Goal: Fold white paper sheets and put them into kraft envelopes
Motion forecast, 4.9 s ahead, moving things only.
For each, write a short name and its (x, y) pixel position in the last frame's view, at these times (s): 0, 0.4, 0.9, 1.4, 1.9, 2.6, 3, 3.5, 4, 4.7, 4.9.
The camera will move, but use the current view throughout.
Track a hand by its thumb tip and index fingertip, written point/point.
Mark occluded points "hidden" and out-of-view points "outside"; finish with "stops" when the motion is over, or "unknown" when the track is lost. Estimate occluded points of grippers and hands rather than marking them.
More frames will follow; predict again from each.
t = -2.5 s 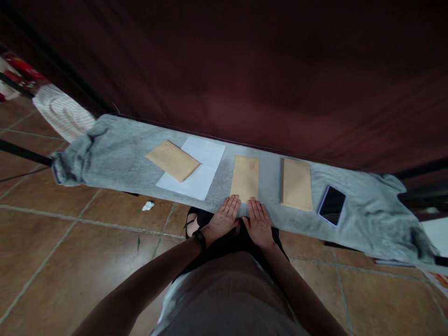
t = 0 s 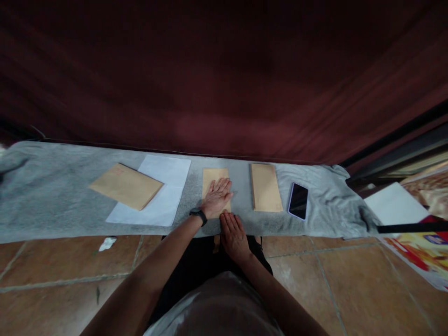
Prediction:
kraft envelope: (216, 189) (216, 189) (216, 189) (216, 193) (216, 189) (221, 197) (218, 197) (215, 194) stops
left hand: (231, 194)/(231, 184) (229, 217)/(229, 202) (217, 234)/(213, 214) (208, 219)/(202, 205) (220, 216)/(218, 207) (217, 219)/(214, 220) (203, 217)/(203, 210) (226, 235)/(228, 220) (227, 238)/(229, 220) stops
right hand: (224, 234)/(221, 216) (223, 235)/(222, 219) (224, 235)/(223, 216) (219, 235)/(225, 216) (226, 221)/(223, 212) (222, 226)/(218, 228) (223, 228)/(219, 218) (225, 215)/(219, 204) (222, 192)/(221, 179) (213, 187)/(209, 178) (213, 186)/(209, 177)

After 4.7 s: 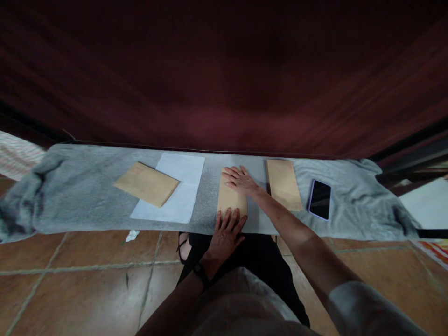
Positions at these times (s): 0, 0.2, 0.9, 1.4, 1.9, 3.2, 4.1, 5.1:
left hand: (244, 237)/(246, 218) (244, 237)/(247, 218) (243, 236)/(243, 220) (231, 231)/(235, 216) (246, 196)/(247, 184) (228, 202)/(223, 187) (234, 232)/(239, 218) (227, 231)/(229, 214)
right hand: (228, 184)/(223, 175) (228, 183)/(224, 174) (231, 206)/(226, 195) (236, 233)/(235, 215) (236, 233)/(234, 217) (238, 234)/(238, 216) (235, 238)/(236, 219) (238, 236)/(239, 219)

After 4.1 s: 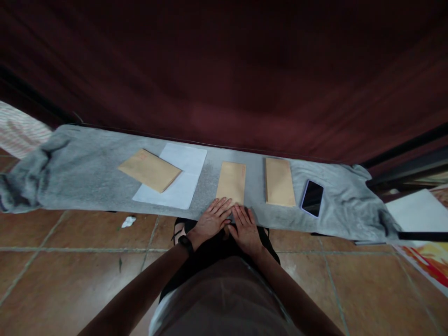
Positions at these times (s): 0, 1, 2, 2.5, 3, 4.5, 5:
kraft envelope: (231, 185) (231, 185) (231, 185) (231, 185) (231, 185) (222, 171) (230, 185)
left hand: (229, 221)/(235, 208) (224, 220)/(227, 204) (223, 220)/(228, 207) (224, 221)/(228, 208) (223, 220)/(229, 207) (224, 195)/(225, 195) (226, 205)/(222, 207)
right hand: (230, 225)/(233, 209) (234, 224)/(235, 209) (237, 203)/(237, 191) (229, 208)/(226, 196) (237, 188)/(236, 177) (245, 182)/(240, 183) (235, 206)/(234, 196)

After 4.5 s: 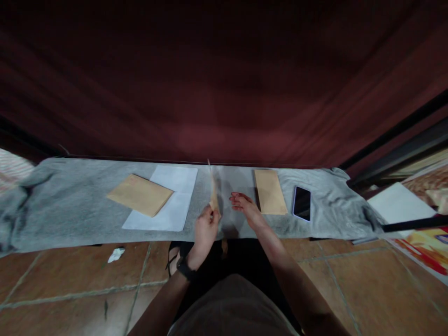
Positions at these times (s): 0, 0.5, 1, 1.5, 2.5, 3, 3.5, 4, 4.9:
kraft envelope: (213, 189) (222, 200) stops
left hand: (217, 211)/(219, 211) (220, 221)/(217, 224) (215, 223)/(213, 222) (212, 222)/(210, 221) (212, 225)/(208, 221) (211, 232)/(210, 224) (210, 236)/(209, 223) (211, 228)/(205, 223) (212, 225)/(212, 231)
right hand: (235, 196)/(232, 197) (229, 221)/(228, 211) (228, 200)/(226, 189) (217, 198)/(212, 188) (215, 232)/(205, 221) (220, 234)/(212, 224) (228, 239)/(220, 223) (234, 240)/(229, 223) (225, 241)/(220, 226)

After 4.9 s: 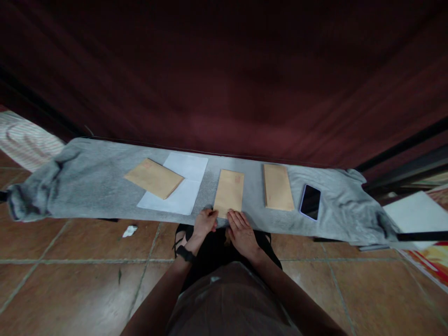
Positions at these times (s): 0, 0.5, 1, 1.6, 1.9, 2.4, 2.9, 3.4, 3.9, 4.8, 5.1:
kraft envelope: (230, 193) (234, 192) (236, 194) (239, 198) (240, 197) (237, 199) (238, 198) (244, 196) (257, 188) (281, 185) (280, 185)
left hand: (218, 212)/(218, 218) (223, 208)/(226, 219) (238, 210)/(238, 209) (232, 212)/(229, 202) (240, 215)/(243, 202) (244, 228)/(249, 215) (234, 226)/(249, 217) (237, 215)/(230, 205) (250, 213)/(244, 202) (238, 218)/(239, 216) (239, 218)/(242, 216)
right hand: (230, 229)/(226, 215) (237, 219)/(229, 206) unknown

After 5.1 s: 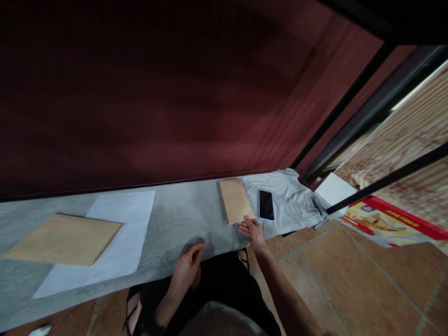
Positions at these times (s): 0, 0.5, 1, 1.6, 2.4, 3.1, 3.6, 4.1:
stack of kraft envelopes: (66, 240) (66, 240) (66, 240) (66, 240) (66, 240) (63, 242) (50, 244) (45, 245)
left hand: (201, 252)/(205, 247) (218, 241)/(227, 230) (229, 230)/(235, 221) (229, 227)/(235, 219) (190, 236)/(190, 225) (86, 266)/(91, 263) (60, 276)/(65, 273) (57, 277)/(60, 274)
right hand: (244, 215)/(246, 222) (243, 218)/(244, 224) (245, 218)/(243, 223) (250, 217)/(249, 215) (235, 236)/(233, 224) (181, 249)/(173, 248) (134, 252)/(135, 249) (136, 252)/(138, 247)

